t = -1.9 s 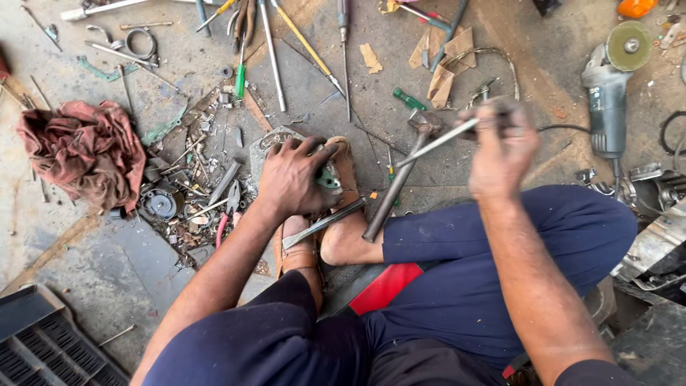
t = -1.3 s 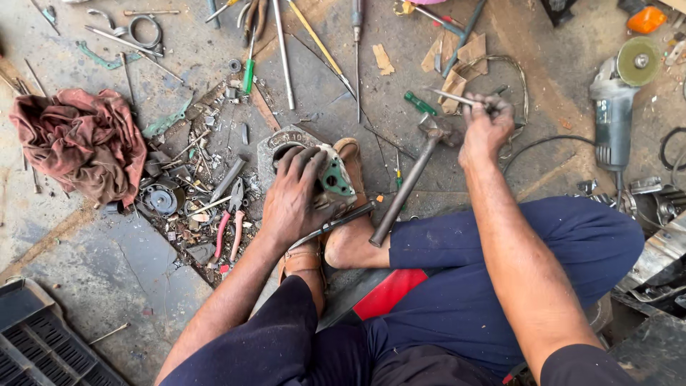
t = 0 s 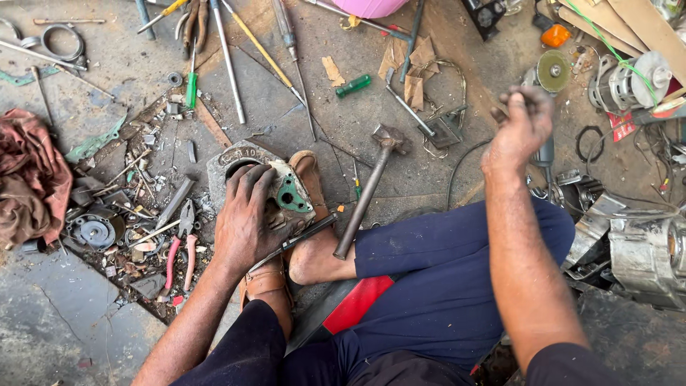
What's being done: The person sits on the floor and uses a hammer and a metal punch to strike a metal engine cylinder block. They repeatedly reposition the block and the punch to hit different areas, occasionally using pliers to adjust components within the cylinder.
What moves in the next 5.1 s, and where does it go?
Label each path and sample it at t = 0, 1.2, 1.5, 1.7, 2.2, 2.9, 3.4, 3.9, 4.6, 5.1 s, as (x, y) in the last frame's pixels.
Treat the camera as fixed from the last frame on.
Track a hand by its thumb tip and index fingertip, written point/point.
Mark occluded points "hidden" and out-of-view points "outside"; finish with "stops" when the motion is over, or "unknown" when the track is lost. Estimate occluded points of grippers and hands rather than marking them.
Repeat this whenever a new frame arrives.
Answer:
metal engine cylinder block with green gasket: (279, 200) (286, 189) (286, 189) (286, 189) (286, 189) (286, 189) (286, 189) (286, 189) (261, 213) (249, 222)
short thin steel rod: (409, 110) (402, 89) (388, 95) (386, 98) (349, 82) (295, 60) stops
left hand: (301, 225)/(271, 170) (424, 128)/(427, 105) (416, 126)/(419, 112) (415, 127)/(406, 129) (426, 151)/(408, 148) (347, 104)/(365, 98) (246, 94)/(254, 92) (157, 238)/(150, 183) (278, 265)/(215, 193) (248, 266)/(202, 219)
right hand: (514, 99)/(525, 90) (440, 91)/(439, 103) (442, 92)/(440, 108) (439, 96)/(437, 115) (438, 99)/(436, 113) (437, 102)/(435, 114) (434, 96)/(438, 107) (429, 88)/(437, 98) (301, 220)/(305, 209) (278, 227)/(284, 216)

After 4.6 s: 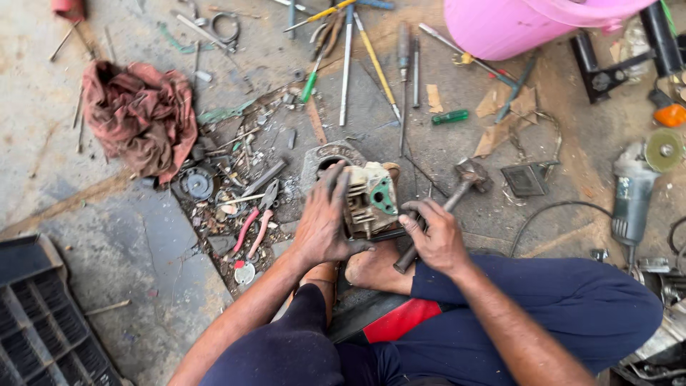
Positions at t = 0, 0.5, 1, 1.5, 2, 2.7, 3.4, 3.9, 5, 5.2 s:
metal engine cylinder block with green gasket: (370, 198) (347, 205) (316, 209) (306, 218) (314, 212) (315, 213) (315, 213) (316, 212) (320, 183) (320, 183)
left hand: (372, 249)/(346, 169) (342, 241)/(326, 188) (325, 254)/(275, 201) (312, 253)/(268, 212) (326, 253)/(277, 208) (327, 251)/(284, 207) (326, 244)/(286, 201) (322, 243)/(289, 199) (342, 253)/(342, 232) (352, 246)/(353, 236)
right hand: (402, 216)/(406, 208) (379, 216)/(382, 208) (324, 225)/(333, 218) (337, 243)/(347, 233) (360, 242)/(368, 226) (345, 251)/(355, 226) (347, 255)/(357, 226) (347, 256)/(360, 232) (412, 215)/(428, 198) (449, 201)/(467, 193)

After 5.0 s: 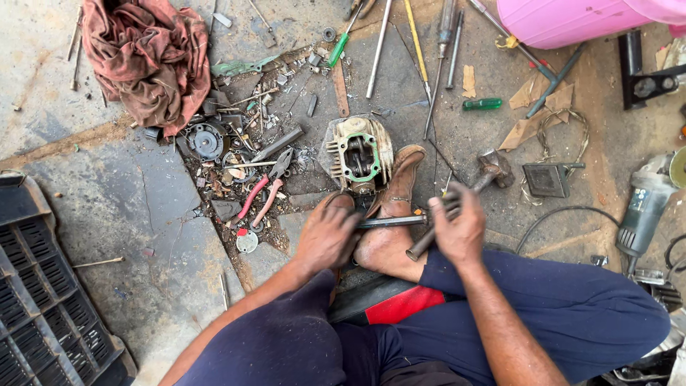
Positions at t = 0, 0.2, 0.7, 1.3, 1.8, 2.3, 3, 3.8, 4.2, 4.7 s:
metal-handled hammer: (461, 204) (459, 206) (461, 210) (463, 210) (465, 209) (496, 231) outside (621, 338) (531, 351) (410, 278)
thick steel punch: (384, 222) (389, 221) (404, 217) (381, 181) (403, 198) (399, 229) (450, 217) (406, 159) (355, 174) (335, 163)
left hand: (356, 234)/(358, 212) (364, 227)/(366, 217) (388, 213)/(377, 209) (394, 167)/(366, 169) (407, 175)/(381, 176) (427, 174)/(392, 178) (430, 175)/(426, 161) (435, 124)/(431, 120) (401, 115)/(375, 135) (391, 113)/(362, 130)
right hand: (432, 202)/(450, 186) (467, 192)/(485, 186) (464, 194)/(482, 193) (462, 194)/(482, 192) (465, 194)/(470, 191) (474, 212)/(476, 220) (493, 325)/(498, 260) (591, 298)/(564, 282) (524, 299)/(499, 287) (409, 239)/(402, 251)

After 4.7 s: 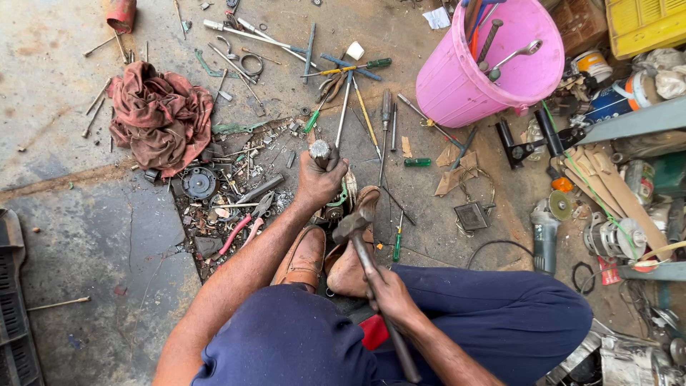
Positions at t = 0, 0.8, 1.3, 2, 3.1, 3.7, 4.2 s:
metal engine cylinder block with green gasket: (338, 195) (338, 195) (338, 195) (338, 195) (338, 195) (338, 195) (319, 180)
metal-handled hammer: (373, 284) (393, 274) outside (495, 212) (439, 191) (439, 246) (393, 291)
thick steel punch: (319, 155) (339, 163) (365, 154) (330, 141) (369, 153) (240, 160) (297, 202)
left hand: (347, 161)/(328, 172) (358, 162)/(347, 171) (375, 160)/(368, 157) (355, 143)/(339, 151) (374, 165)/(373, 148) (281, 153)/(264, 171) (323, 222)/(292, 170)
right hand: (369, 268)/(365, 283) (392, 260)/(384, 273) (504, 181)/(495, 184) (504, 221)/(474, 233) (446, 210)/(449, 214) (440, 250)/(432, 267) (377, 300)/(390, 305)

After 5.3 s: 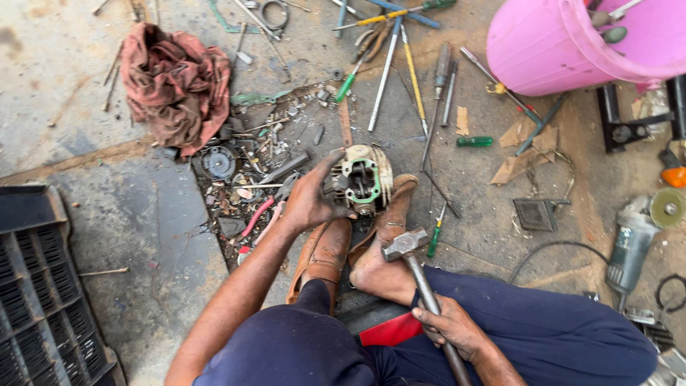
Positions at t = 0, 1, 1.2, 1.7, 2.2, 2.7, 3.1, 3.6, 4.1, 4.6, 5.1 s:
metal-handled hammer: (428, 300) (431, 304) (434, 308) (435, 307) (490, 278) (485, 284) outside (584, 356) (512, 324) (495, 317) (520, 283)
thick steel punch: (327, 188) (300, 175) (288, 177) (320, 170) (385, 177) (411, 186) (430, 196) (386, 171) (368, 157) (399, 180) (415, 177)
left hand: (349, 214)/(341, 149) (336, 177)/(328, 174) (322, 172)/(321, 187) (354, 154)/(357, 175) (424, 179)/(399, 183) (439, 195)/(429, 186) (437, 202)/(440, 192) (418, 177)/(404, 182) (402, 152)/(383, 172) (430, 184)/(406, 190) (427, 183)/(425, 177)
right hand: (414, 310)/(421, 313) (414, 307)/(422, 308) (415, 307)/(425, 313) (415, 307)/(425, 312) (474, 292)/(471, 296) (481, 306)/(488, 298) outside/(682, 276) outside/(542, 356) (521, 331)/(489, 320) (498, 326)/(469, 309) (513, 292)/(491, 287)

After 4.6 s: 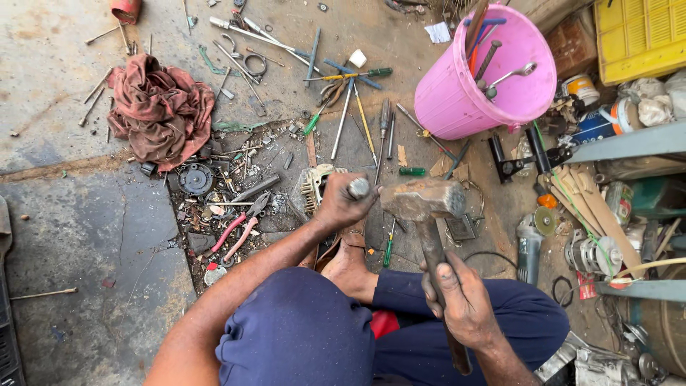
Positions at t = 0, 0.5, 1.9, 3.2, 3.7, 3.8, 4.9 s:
metal-handled hammer: (437, 263) (450, 241) (553, 238) (406, 281) (407, 276) (408, 275) (429, 254)
thick steel punch: (357, 189) (368, 187) (378, 203) (288, 176) (339, 172) stops
left hand: (379, 190)/(362, 196) (377, 191)/(375, 187) (379, 210)/(381, 186) (325, 172)/(303, 184) (356, 187)/(339, 185) (358, 189)/(343, 183) (370, 188)/(342, 189)
right hand: (440, 263)/(420, 267) (447, 247)/(433, 253) (565, 228)/(550, 237) (411, 281)/(402, 300) (411, 274)/(401, 294) (411, 274)/(401, 293) (431, 253)/(420, 267)

